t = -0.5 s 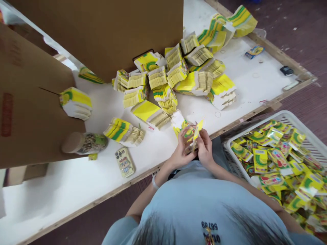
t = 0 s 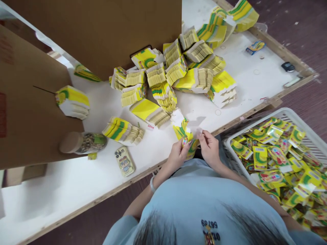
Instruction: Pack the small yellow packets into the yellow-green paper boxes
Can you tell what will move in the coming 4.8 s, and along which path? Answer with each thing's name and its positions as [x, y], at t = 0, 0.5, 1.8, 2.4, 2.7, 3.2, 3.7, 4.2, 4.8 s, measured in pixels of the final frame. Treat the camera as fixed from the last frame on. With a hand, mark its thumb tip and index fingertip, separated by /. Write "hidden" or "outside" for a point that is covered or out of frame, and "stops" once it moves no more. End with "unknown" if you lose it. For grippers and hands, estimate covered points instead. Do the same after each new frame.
yellow-green paper box: [191, 144] [194, 161] [304, 171] [315, 174] stops
yellow-green paper box: [180, 127] [180, 127] [187, 126] [182, 130] [191, 133] [195, 149] [196, 155] [196, 161] [196, 160]
left hand: [191, 142]/[194, 140] [191, 153]/[191, 147] [181, 127]/[176, 133] [184, 138]/[178, 145] [194, 149]/[188, 128] [194, 148]/[195, 141] [192, 156]/[186, 138] [188, 150]/[189, 136] [190, 150]/[192, 141]
right hand: [198, 133]/[194, 134] [198, 148]/[196, 150] [318, 151]/[323, 150] [184, 127]/[186, 121] [192, 131]/[187, 126] [199, 138]/[204, 134] [201, 146]/[196, 147] [199, 153]/[196, 143] [198, 157]/[194, 147]

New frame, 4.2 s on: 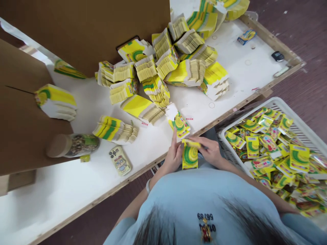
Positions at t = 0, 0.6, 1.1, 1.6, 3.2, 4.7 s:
yellow-green paper box: [190, 154] [190, 154] [309, 164] [309, 164] [309, 164] hidden
yellow-green paper box: [178, 122] [178, 122] [178, 120] [183, 127] [194, 152] [240, 144]
left hand: [183, 144]/[183, 131] [185, 144]/[187, 135] [178, 124]/[172, 131] [188, 143]/[185, 146] [186, 144]/[189, 134] [217, 136]/[216, 122]
right hand: [194, 147]/[191, 137] [192, 150]/[188, 141] [308, 148]/[319, 149] [187, 127]/[187, 122] [196, 156]/[192, 144] [242, 139]/[234, 135]

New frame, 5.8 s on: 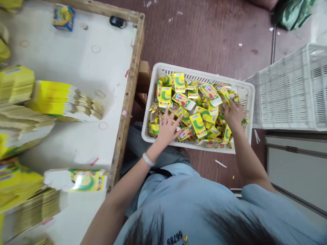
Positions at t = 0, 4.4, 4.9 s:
white plastic basket full of boxes: [198, 110] [220, 144] [194, 125]
left hand: [185, 130]/[185, 115] [183, 125]/[188, 115] [161, 119]/[162, 111]
right hand: [226, 107]/[229, 101] [240, 161]/[243, 162] [220, 142]/[223, 142]

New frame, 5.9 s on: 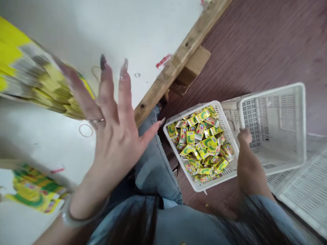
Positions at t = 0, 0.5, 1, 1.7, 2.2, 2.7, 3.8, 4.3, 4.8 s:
white slotted plastic basket: [267, 131] [299, 124] [281, 142] [243, 180] [227, 181] [229, 172] [239, 169] [248, 200] [186, 178]
left hand: [157, 129]/[140, 78] [158, 126]/[151, 78] [160, 118]/[142, 70] [190, 149]/[185, 130] [166, 138]/[174, 127] [168, 138]/[174, 121] [172, 169]/[165, 161] [169, 179]/[164, 169] outside
right hand: [240, 128]/[244, 128] outside unknown

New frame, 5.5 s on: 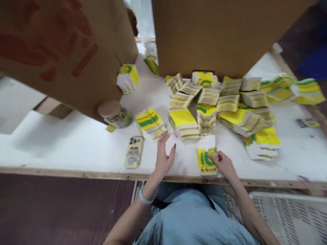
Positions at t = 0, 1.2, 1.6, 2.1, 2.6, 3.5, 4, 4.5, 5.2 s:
yellow-green paper box: [207, 157] [241, 170] [212, 156] [209, 149] [220, 170] [219, 189] [217, 189] [305, 229] [298, 237]
yellow-green paper box: hidden [218, 152] [218, 152] [218, 152] [218, 152] [218, 152] [218, 152] [213, 155] [223, 146]
left hand: [173, 147]/[171, 136] [229, 188]/[236, 152] [211, 166]/[212, 146] [206, 147]/[205, 147] [221, 165]/[214, 155] [220, 176]/[215, 174] [216, 178]/[213, 174] [215, 141]/[216, 135] [221, 131]/[216, 136]

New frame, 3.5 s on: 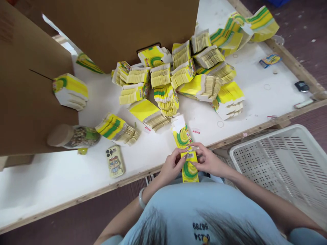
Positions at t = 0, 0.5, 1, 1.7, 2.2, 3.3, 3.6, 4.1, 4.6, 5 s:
yellow-green paper box: [190, 167] [188, 168] [268, 164] [261, 174] stops
yellow-green paper box: [181, 134] [181, 134] [182, 138] [179, 128] [186, 142] [182, 150] [185, 142] [181, 141] stops
left hand: [187, 156]/[187, 154] [184, 159]/[185, 155] [182, 123]/[182, 117] [171, 116]/[174, 121] [191, 151]/[185, 130] [179, 136]/[179, 135] [183, 134]/[182, 127] [179, 131]/[178, 128] stops
right hand: [191, 164]/[187, 149] [191, 166]/[184, 154] [270, 155]/[271, 148] [175, 130]/[180, 124] [189, 138]/[183, 130] [185, 135]/[184, 137] [187, 126]/[186, 128] [183, 128]/[182, 129] stops

